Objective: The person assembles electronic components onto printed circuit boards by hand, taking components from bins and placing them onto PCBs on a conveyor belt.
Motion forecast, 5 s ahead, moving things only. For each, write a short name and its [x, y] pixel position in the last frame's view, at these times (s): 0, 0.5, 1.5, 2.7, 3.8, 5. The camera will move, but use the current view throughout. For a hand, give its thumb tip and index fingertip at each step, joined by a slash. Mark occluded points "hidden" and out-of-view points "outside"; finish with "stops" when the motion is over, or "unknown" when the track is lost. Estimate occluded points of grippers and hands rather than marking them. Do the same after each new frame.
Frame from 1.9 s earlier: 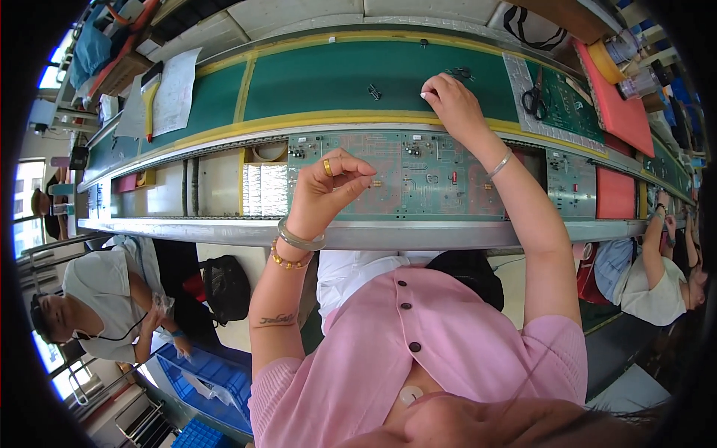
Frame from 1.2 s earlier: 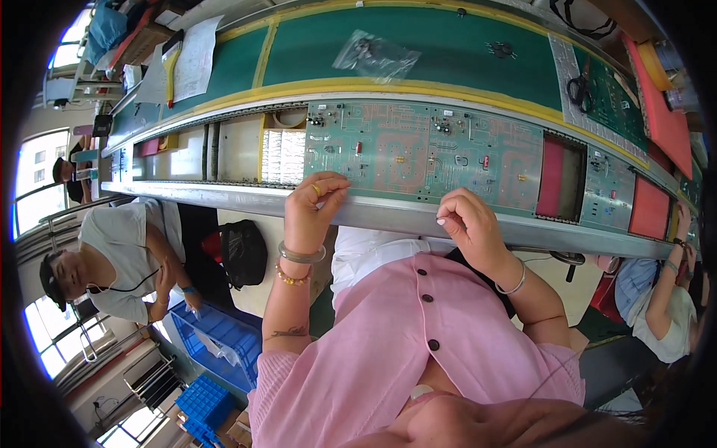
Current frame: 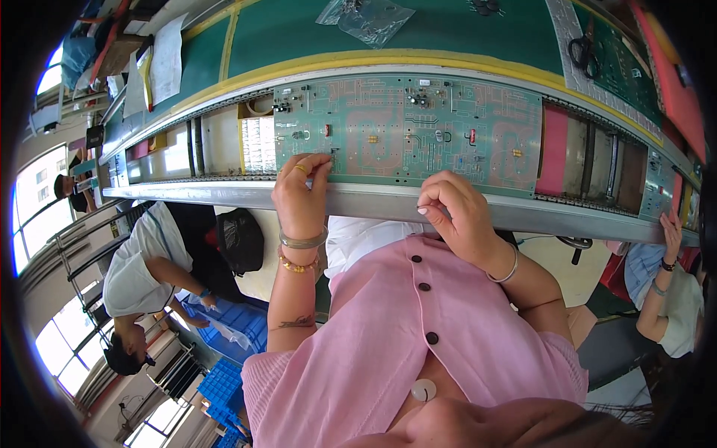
small leaded component: hidden hidden hidden [419, 185] [469, 167] [464, 162]
left hand: [325, 165]/[323, 158] [325, 166]/[323, 158] [323, 164]/[321, 155] [410, 192]/[409, 184] [448, 174]/[458, 169] [448, 171]/[452, 160]
right hand: [419, 207]/[428, 204] [418, 208]/[426, 203] [417, 210]/[425, 204] [497, 197]/[499, 192] [505, 205]/[506, 199] [473, 207]/[481, 189]

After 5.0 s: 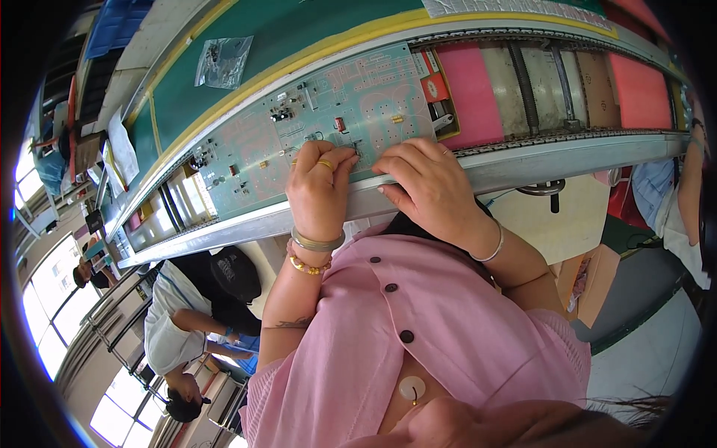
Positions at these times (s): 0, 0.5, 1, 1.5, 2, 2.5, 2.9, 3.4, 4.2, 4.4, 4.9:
black disc component: hidden outside outside [302, 33] [356, 78] [364, 75] [364, 64] [378, 52] stops
black disc component: outside outside outside [371, 35] [378, 48] [381, 50] hidden hidden hidden hidden hidden
black disc component: hidden hidden hidden outside outside outside outside outside [359, 83] [353, 115] [375, 58]
left hand: [353, 162]/[350, 151] [254, 62]/[251, 54] outside [312, 41]/[316, 28] [362, 92]/[363, 77] [366, 88]/[364, 77] [370, 80]/[365, 72] outside [365, 93]/[367, 72] [371, 124]/[365, 94] [351, 219]/[300, 166]
right hand: [388, 190]/[382, 170] [410, 127]/[401, 114] outside [392, 43]/[387, 37] [400, 56]/[398, 49] [403, 58]/[397, 48] [378, 72]/[376, 51] [417, 57]/[418, 48] [401, 62]/[402, 52] [383, 113]/[385, 99] [405, 64]/[399, 55]

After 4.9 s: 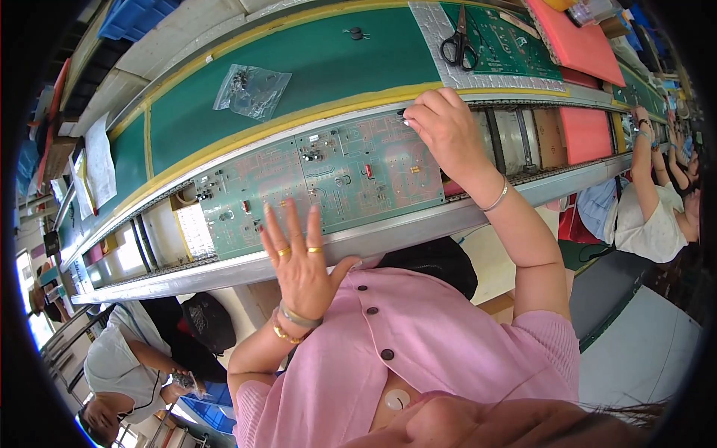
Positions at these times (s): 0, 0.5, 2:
left hand: [356, 259]/[320, 207] [356, 265]/[318, 215] [380, 257]/[343, 207]
right hand: [414, 124]/[412, 117] [414, 124]/[412, 118] [350, 43]/[350, 27]

